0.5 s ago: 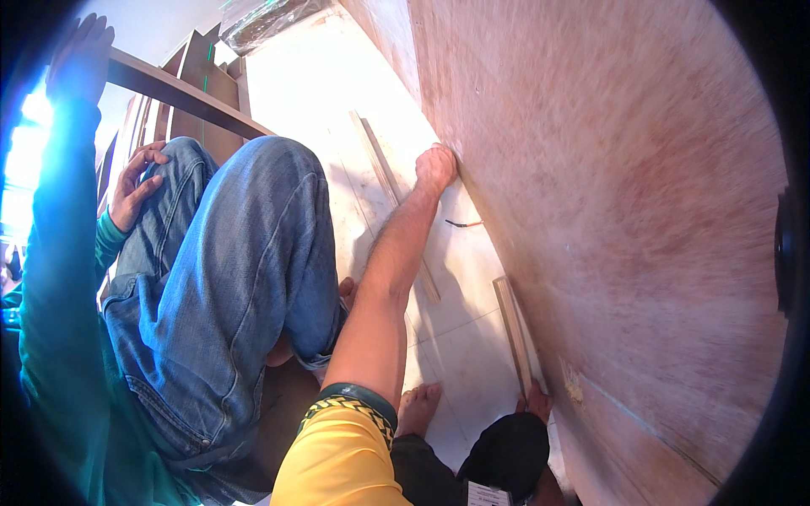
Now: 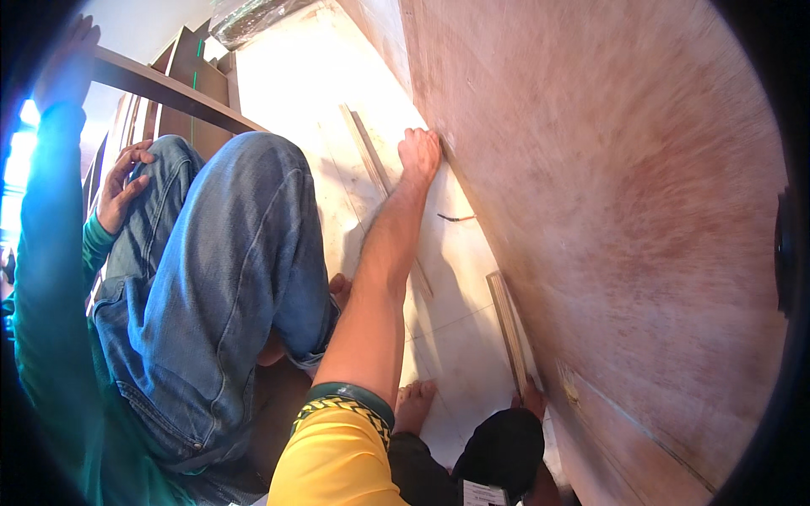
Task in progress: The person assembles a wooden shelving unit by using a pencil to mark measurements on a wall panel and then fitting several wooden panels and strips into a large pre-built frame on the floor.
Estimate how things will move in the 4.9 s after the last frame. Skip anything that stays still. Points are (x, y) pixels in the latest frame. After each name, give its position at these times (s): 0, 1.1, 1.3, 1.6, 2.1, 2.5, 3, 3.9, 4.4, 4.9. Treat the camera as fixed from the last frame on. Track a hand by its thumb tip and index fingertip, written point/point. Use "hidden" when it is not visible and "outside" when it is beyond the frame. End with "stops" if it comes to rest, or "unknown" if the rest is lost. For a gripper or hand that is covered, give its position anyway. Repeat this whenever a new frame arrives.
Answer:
wooden strip: (386, 196) (392, 149) (423, 128) (432, 141) (430, 159) (430, 159) (430, 159) (430, 159) (412, 154) (375, 360)
wooden strip: (509, 331) (515, 333) (510, 301) (512, 308) (511, 304) (518, 311) (513, 300) (509, 316) (489, 302) (485, 402)
left hand: (429, 143)/(424, 146) (406, 167)/(389, 156) (436, 140)/(413, 129) (447, 156)/(425, 146) (487, 243)/(451, 211) (502, 272)/(478, 244) (460, 207)/(444, 200) (447, 179)/(423, 174) (428, 179)/(418, 183) (410, 366)/(410, 359)
right hand: (516, 397)/(531, 378) (524, 405)/(534, 389) (530, 389)/(534, 372) (536, 400)/(537, 382) (531, 396)/(537, 378) (531, 396)/(528, 392) (535, 387)/(526, 381) (533, 423)/(549, 416) (506, 392)/(528, 376) (492, 478)/(512, 460)

